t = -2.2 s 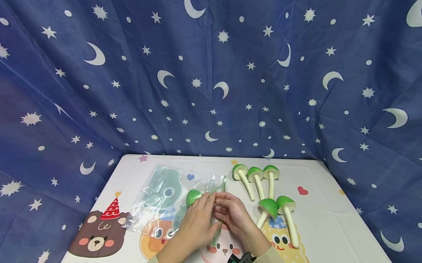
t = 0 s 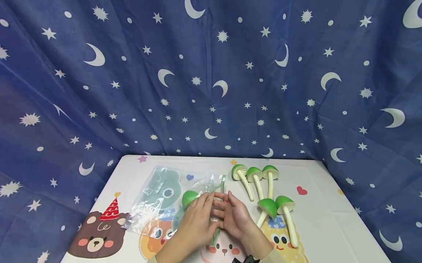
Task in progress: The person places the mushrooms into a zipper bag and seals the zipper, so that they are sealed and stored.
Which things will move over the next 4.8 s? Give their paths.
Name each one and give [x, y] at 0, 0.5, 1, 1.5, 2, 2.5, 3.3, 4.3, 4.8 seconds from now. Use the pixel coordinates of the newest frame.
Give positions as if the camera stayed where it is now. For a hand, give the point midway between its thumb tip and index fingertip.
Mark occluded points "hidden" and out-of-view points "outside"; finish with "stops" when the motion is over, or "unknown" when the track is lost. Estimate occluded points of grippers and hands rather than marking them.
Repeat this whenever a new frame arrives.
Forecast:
right hand: [220, 191] [224, 191] [228, 194] [234, 195] [241, 197] [248, 198] [269, 197] [278, 202] [275, 202]

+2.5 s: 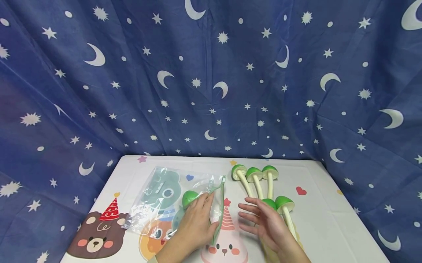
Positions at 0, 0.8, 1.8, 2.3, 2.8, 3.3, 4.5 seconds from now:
green-capped toy mushroom: [269, 204] [269, 204] [269, 204] [265, 213] [261, 213] [260, 212] [257, 211]
right hand: [248, 198] [269, 197] [278, 202] [274, 202] [269, 201] [266, 204] [261, 205]

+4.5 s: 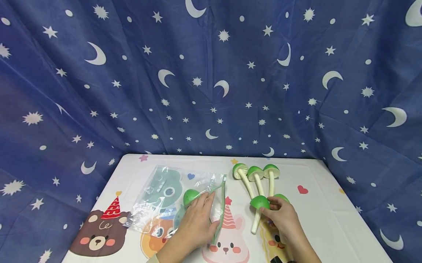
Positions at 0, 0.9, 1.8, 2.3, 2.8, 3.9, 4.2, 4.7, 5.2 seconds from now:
green-capped toy mushroom: [258, 210] [258, 211] [254, 211] [244, 210] [236, 209] [220, 205] [218, 205] stops
right hand: [263, 204] [262, 203] [257, 202] [248, 202] [240, 200] [222, 197] [220, 197] [217, 198] [216, 199]

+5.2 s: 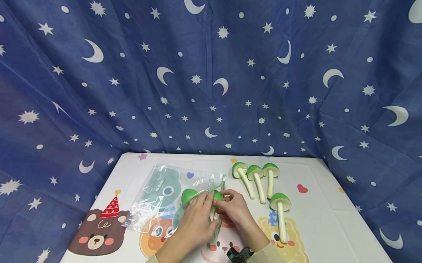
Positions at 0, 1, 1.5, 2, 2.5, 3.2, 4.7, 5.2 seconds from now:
green-capped toy mushroom: [214, 203] [215, 202] [215, 202] [213, 202] [204, 195] [201, 194] [195, 196] [193, 197]

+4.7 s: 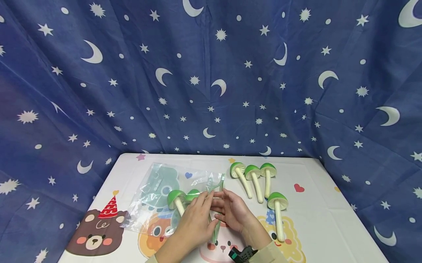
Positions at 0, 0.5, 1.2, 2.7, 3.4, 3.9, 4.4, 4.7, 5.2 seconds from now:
right hand: [215, 190] [214, 191] [214, 191] [220, 192] [228, 191] [238, 189] [249, 187] [255, 188] [269, 186]

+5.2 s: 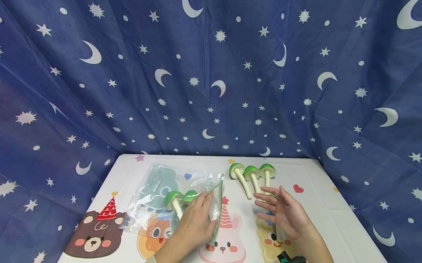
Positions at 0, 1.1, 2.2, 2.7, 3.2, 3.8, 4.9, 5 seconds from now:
green-capped toy mushroom: [278, 208] [278, 208] [278, 208] [275, 213] [275, 213] [275, 214] [265, 212] [263, 212]
right hand: [269, 187] [298, 185] [285, 194] [280, 196] [279, 196] [278, 196] [270, 194] [269, 194]

